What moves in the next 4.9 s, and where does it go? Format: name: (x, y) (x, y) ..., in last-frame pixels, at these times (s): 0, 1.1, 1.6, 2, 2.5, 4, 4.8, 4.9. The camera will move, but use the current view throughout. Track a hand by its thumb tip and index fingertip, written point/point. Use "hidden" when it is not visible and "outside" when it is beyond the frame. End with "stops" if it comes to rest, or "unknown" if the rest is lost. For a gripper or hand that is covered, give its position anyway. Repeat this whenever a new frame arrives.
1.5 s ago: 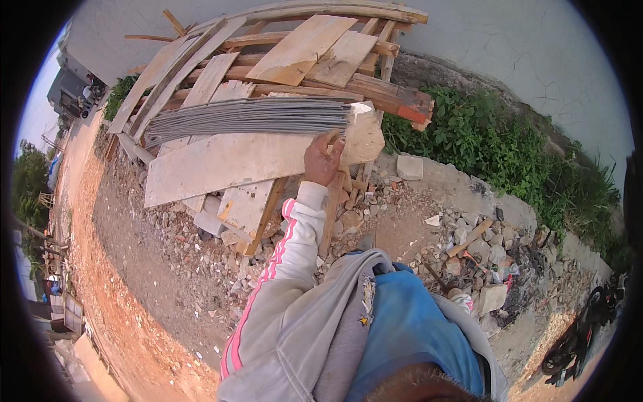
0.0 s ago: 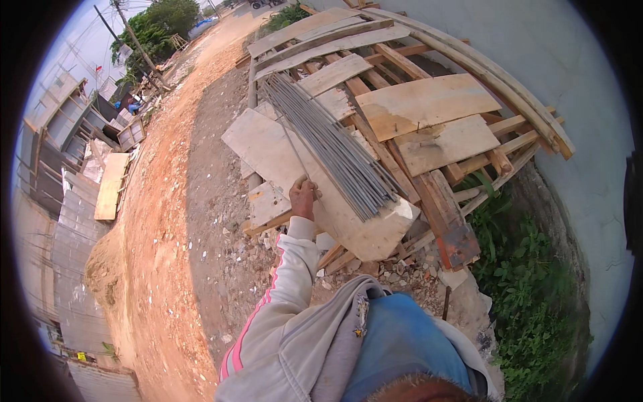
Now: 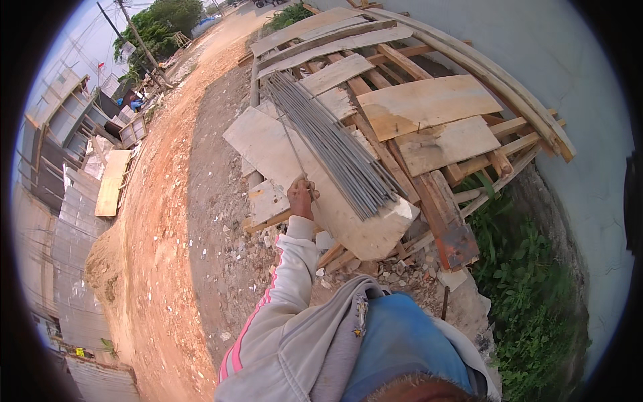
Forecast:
thin steel rebar rod: hidden hidden (303, 165) (324, 187) (313, 200) (471, 238) (463, 270) (461, 270)
thin steel rebar rod: (299, 163) (320, 186) stops
long rusty rebar bending bar: (445, 303) hidden (502, 297) (520, 194) (444, 138) (463, 152) stops
left hand: (307, 180)/(307, 173) (329, 163)/(320, 169) (307, 168)/(312, 166) (325, 185)/(333, 181) (318, 209)/(325, 207) (446, 323)/(451, 317) (457, 356)/(470, 345) (451, 359)/(461, 349)
right hand: (452, 320)/(450, 326) (466, 328)/(462, 335) (478, 325)/(471, 329) (507, 268)/(503, 272) (476, 170)/(477, 170) (447, 347)/(445, 348) (466, 361)/(457, 367) (459, 365)/(450, 369)

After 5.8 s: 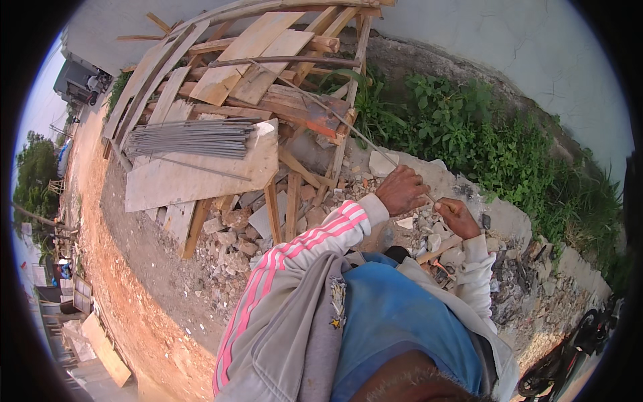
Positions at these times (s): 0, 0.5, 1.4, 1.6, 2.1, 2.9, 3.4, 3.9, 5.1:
thin steel rebar rod: (347, 125) (362, 130) (365, 135) (364, 137) (362, 134) (366, 136) (367, 140) (390, 128) (349, 121)
left hand: (423, 204)/(427, 191) (403, 168)/(404, 158) (414, 185)/(414, 175) (408, 179)/(406, 168) (420, 183)/(415, 172) (404, 179)/(399, 168) (402, 179)/(397, 167) (360, 113)/(350, 104) (388, 140)/(393, 145)
right hand: (437, 206)/(437, 216) (471, 224)/(469, 228) (455, 215)/(453, 222) (466, 222)/(462, 232) (456, 208)/(456, 214) (455, 235)/(454, 242) (460, 229)/(462, 233) (491, 212)/(493, 220) (422, 164)/(419, 165)

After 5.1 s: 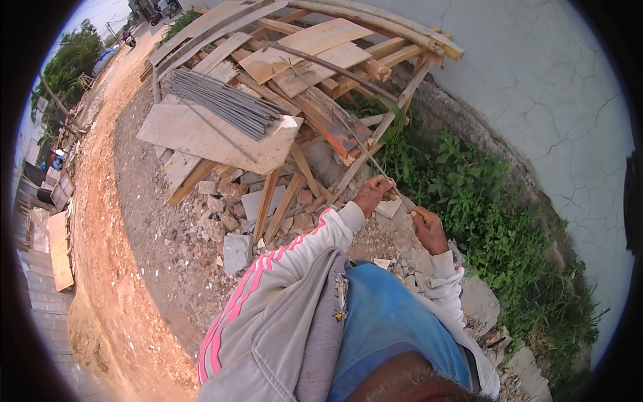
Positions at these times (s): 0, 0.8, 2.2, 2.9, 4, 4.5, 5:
thin steel rebar rod: (364, 149) (367, 148) (354, 136) (355, 142) (348, 128) (349, 131) (340, 116)
left hand: (391, 180)/(394, 187) (403, 183)/(407, 188) (388, 192)/(390, 197) (387, 185)/(389, 193) (390, 197)/(395, 204) (376, 174)/(382, 178) (371, 165)/(378, 170)
right hand: (413, 214)/(410, 214) (429, 218)/(427, 216) (403, 233)/(400, 233) (411, 235)/(405, 239) (404, 228)/(397, 230) (396, 216)/(393, 215) (390, 201)/(383, 205)

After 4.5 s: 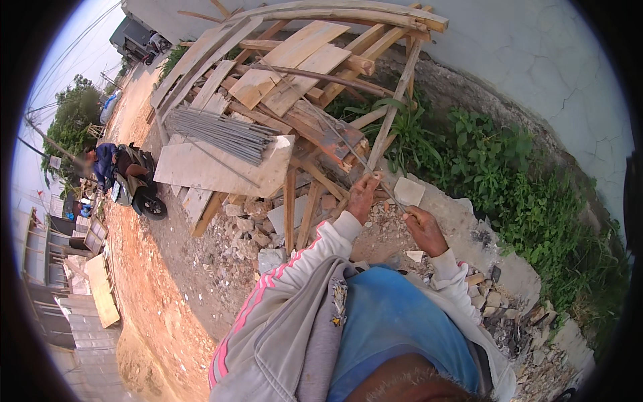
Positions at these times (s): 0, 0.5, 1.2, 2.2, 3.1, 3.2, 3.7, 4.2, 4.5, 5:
thin steel rebar rod: (342, 138) (329, 125) (304, 104) (305, 104) (299, 98) (299, 96) (297, 93) (301, 96) (301, 95) (308, 89)
long rusty rebar bending bar: (323, 76) (323, 76) (323, 76) (359, 69) (412, 151) (411, 148) (402, 142) (407, 152) (441, 162) (454, 173)
left hand: (377, 175)/(385, 178) (371, 167)/(380, 170) (326, 112)/(319, 118) (314, 111)/(308, 114) (301, 99)/(301, 101) (301, 99)/(301, 100) (302, 99)/(301, 100) (304, 100)/(302, 101) (307, 99)/(303, 101) (315, 93)/(311, 95)
right hand: (404, 215)/(402, 214) (394, 201)/(390, 205) (373, 152)/(379, 150) (418, 114)/(418, 117) (459, 170)/(468, 169) (459, 161)/(469, 159) (448, 139)/(457, 131) (455, 160)/(465, 154) (521, 165)/(527, 164) (537, 196)/(544, 204)

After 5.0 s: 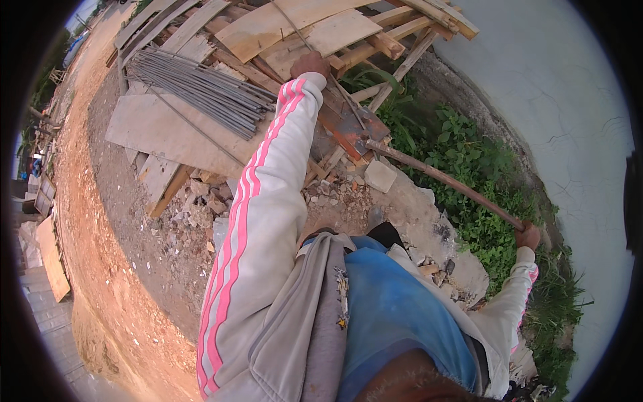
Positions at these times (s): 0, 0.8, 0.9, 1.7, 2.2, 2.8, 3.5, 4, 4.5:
thin steel rebar rod: (315, 54) (331, 57) (328, 56) (323, 62) (325, 65) (324, 63) (324, 66) (328, 70) (324, 64)
long rusty rebar bending bar: (449, 181) (404, 228) (406, 227) (438, 222) (432, 224) (439, 223) (427, 222) (418, 235) (378, 255)
left hand: (324, 62)/(317, 62) (332, 54)/(325, 53) (336, 55)/(329, 53) (332, 59)/(325, 59) (334, 61)/(327, 59) (342, 81)/(338, 72) (344, 83)/(339, 72) (350, 81)/(344, 71) (349, 82)/(343, 73)
right hand: (517, 219)/(521, 227) (408, 306)/(411, 312) (413, 306)/(417, 313) (481, 306)/(485, 306) (473, 309)/(475, 313) (483, 306)/(486, 306) (459, 306)/(461, 308) (436, 327)/(437, 330) (362, 347)/(361, 356)

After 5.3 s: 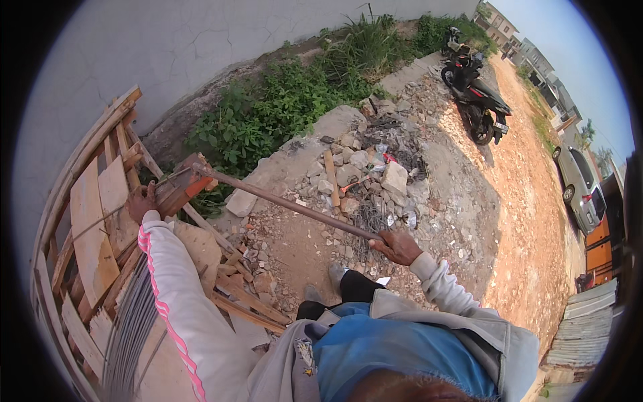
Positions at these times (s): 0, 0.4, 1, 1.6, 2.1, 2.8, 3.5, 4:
long rusty rebar bending bar: (293, 206) (299, 210) (300, 210) (280, 252) (243, 288) (283, 281) (275, 192) (282, 152)
left hand: (153, 182)/(146, 191) (143, 181)/(138, 186) (334, 234)/(333, 228) (309, 276)/(326, 279) (255, 314)/(271, 322) (305, 283)/(309, 289) (320, 241)/(312, 239) (217, 180)/(202, 177)
right hand: (372, 245)/(382, 241) (377, 240)/(388, 252) (376, 241)/(381, 251) (339, 310)/(347, 318) (276, 363)/(281, 368) (320, 330)/(320, 327) (317, 298)/(318, 291) (315, 198)/(329, 201)

